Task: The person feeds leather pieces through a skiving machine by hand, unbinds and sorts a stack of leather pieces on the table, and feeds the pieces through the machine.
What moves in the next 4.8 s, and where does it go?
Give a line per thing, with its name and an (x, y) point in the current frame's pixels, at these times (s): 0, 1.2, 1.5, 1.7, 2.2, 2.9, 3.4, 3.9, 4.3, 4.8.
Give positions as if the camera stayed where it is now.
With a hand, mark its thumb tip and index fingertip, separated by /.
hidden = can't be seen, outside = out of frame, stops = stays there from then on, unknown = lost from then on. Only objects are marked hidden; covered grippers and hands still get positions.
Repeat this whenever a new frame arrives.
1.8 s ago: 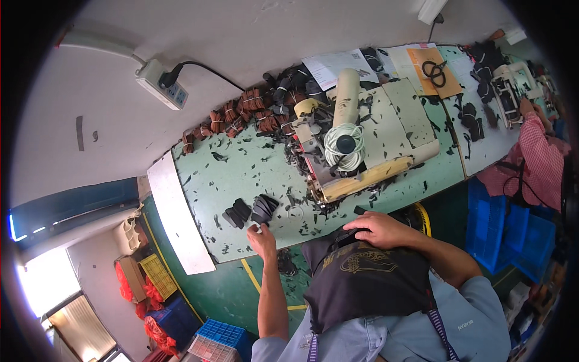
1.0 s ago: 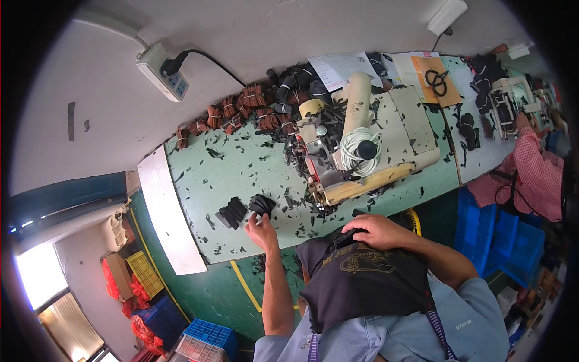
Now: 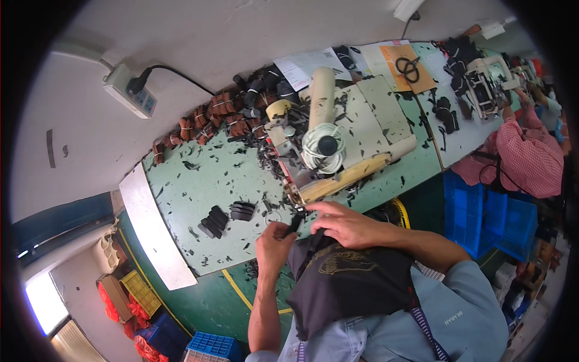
stack of black leather pieces: (294, 224) (322, 218) (303, 200) (301, 197) (296, 198) (298, 203) (298, 204) (297, 198) (296, 198) (301, 201)
left hand: (287, 233)/(281, 229) (315, 225)/(318, 208) (295, 197)/(295, 192) (296, 195)/(296, 190) (294, 189)/(292, 189) (292, 196)/(295, 191) (293, 198)/(294, 194) (298, 183)/(290, 187) (296, 185)/(292, 185) (300, 183)/(296, 186)
right hand: (325, 234)/(314, 230) (334, 214)/(333, 206) (321, 160)/(313, 133) (319, 163)/(306, 141) (333, 152)/(333, 133) (360, 185)/(355, 187) (364, 180)/(368, 173) (336, 183)/(332, 179) (341, 177)/(334, 169) (335, 178)/(329, 174)

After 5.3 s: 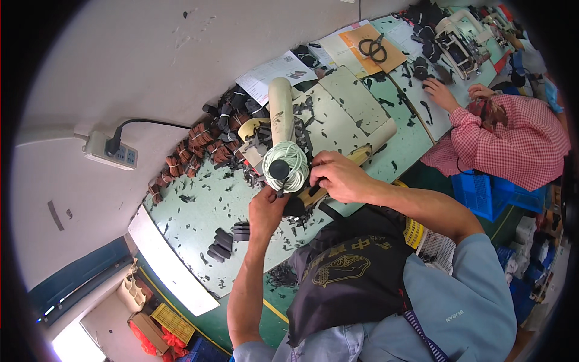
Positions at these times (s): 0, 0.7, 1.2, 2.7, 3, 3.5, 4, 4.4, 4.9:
left hand: (287, 190)/(282, 188) (282, 204)/(286, 205) (284, 205)/(281, 204) (287, 196)/(281, 191) (286, 199)/(282, 192) (285, 200)/(281, 199) (286, 198)/(282, 192) (288, 197)/(284, 189) (289, 196)/(281, 183)
right hand: (322, 182)/(314, 179) (332, 180)/(324, 175) (345, 178)/(337, 179) (326, 183)/(318, 176) (326, 183)/(319, 176) (327, 182)/(319, 177) (327, 181)/(320, 174) (327, 183)/(316, 176) (328, 180)/(315, 170)

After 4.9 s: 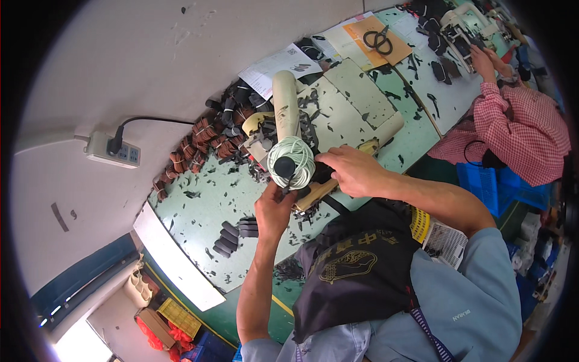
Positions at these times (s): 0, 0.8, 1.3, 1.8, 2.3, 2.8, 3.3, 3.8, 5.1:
stack of black leather pieces: (300, 193) (321, 196) (304, 202) (293, 205) (296, 202) (303, 202) (305, 202) (305, 197) (302, 197)
left hand: (296, 191)/(288, 177) (335, 220)/(300, 197) (303, 208)/(298, 184) (295, 196)/(295, 201) (296, 192)/(296, 198) (298, 184)/(296, 189) (299, 187)/(295, 193) (297, 185)/(292, 184) (296, 186)/(291, 183)
right hand: (335, 175)/(322, 165) (328, 199)/(313, 193) (319, 216)/(311, 219) (327, 177)/(325, 167) (330, 176)/(323, 171) (326, 183)/(324, 179) (326, 179)/(321, 172) (324, 177)/(320, 173) (331, 180)/(322, 172)

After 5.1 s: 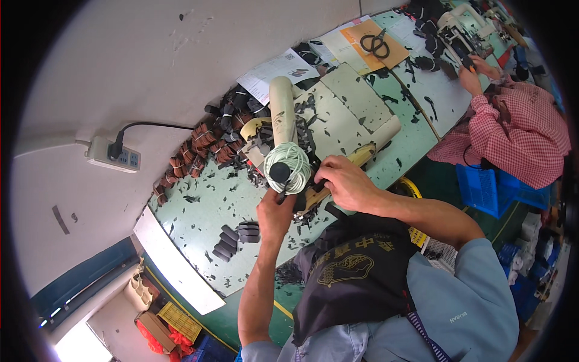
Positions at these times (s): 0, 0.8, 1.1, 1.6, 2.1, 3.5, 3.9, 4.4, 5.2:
stack of black leather pieces: (299, 201) (304, 197) (299, 205) (306, 196) (311, 186) (342, 118) hidden hidden hidden
left hand: (294, 191)/(288, 188) (298, 193)/(295, 196) (294, 194)/(290, 197) (295, 192)/(288, 188) (294, 190)/(286, 184) (264, 252)/(261, 249) (260, 237)/(255, 234) (249, 250)/(245, 246) (233, 250)/(229, 251)
right hand: (328, 184)/(318, 176) (325, 185)/(318, 179) (328, 186)/(319, 179) (323, 186)/(314, 179) (324, 184)/(313, 176) (350, 127)/(352, 103) (263, 233)/(256, 217) (264, 227)/(263, 216) (250, 228)/(250, 223)

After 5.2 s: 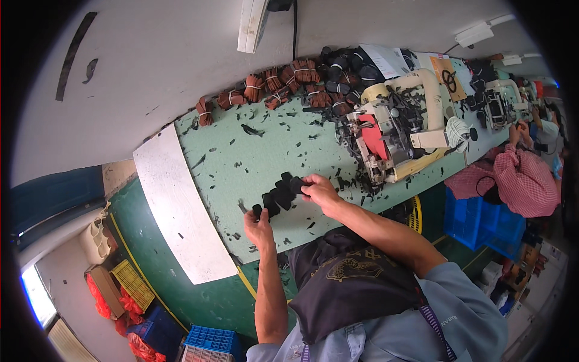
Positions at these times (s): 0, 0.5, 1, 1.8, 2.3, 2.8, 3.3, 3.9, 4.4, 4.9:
small stack of black leather pieces: (297, 186) (285, 183) (285, 186) (278, 195) (308, 205) hidden hidden hidden hidden hidden
fanned stack of black leather pieces: (274, 198) (274, 199) (279, 198) (276, 228) (311, 224) (398, 223) (430, 220) (423, 217) (419, 195) (405, 174)
left hand: (265, 209)/(257, 210) (273, 205)/(259, 195) (284, 203)/(269, 192) (274, 229)/(267, 224) (303, 224)/(293, 207) (372, 226)/(367, 199) (400, 228)/(392, 215) (392, 227)/(386, 212) (391, 203)/(385, 189) (385, 171)/(378, 172)
right hand: (301, 188)/(299, 183) (292, 190)/(290, 175) (293, 187)/(291, 176) (290, 200)/(285, 191) (310, 209)/(302, 205) (376, 232)/(364, 210) (408, 226)/(405, 214) (407, 225)/(394, 206) (399, 199)/(396, 184) (401, 169)/(402, 168)

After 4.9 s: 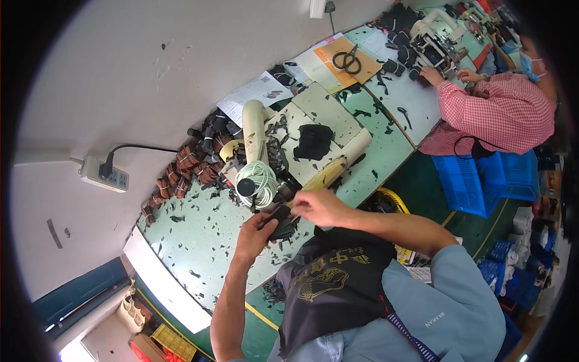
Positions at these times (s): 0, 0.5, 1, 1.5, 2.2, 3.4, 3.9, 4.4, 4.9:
fanned stack of black leather pieces: (280, 223) (279, 221) (280, 218) (279, 216) (277, 219) (280, 214) (284, 209) (283, 212) (278, 214)
left hand: (276, 220)/(276, 220) (273, 213)/(273, 211) (276, 207)/(272, 207) (274, 210)/(271, 205) (272, 210)/(267, 205) (271, 210)/(267, 206) (273, 214)/(269, 209) (274, 209)/(270, 208) (271, 214)/(267, 205)
right hand: (294, 210)/(299, 207) (295, 196)/(290, 184) (300, 197)/(295, 195) (299, 197)/(291, 191) (304, 197)/(296, 194) (302, 198)/(291, 191) stops

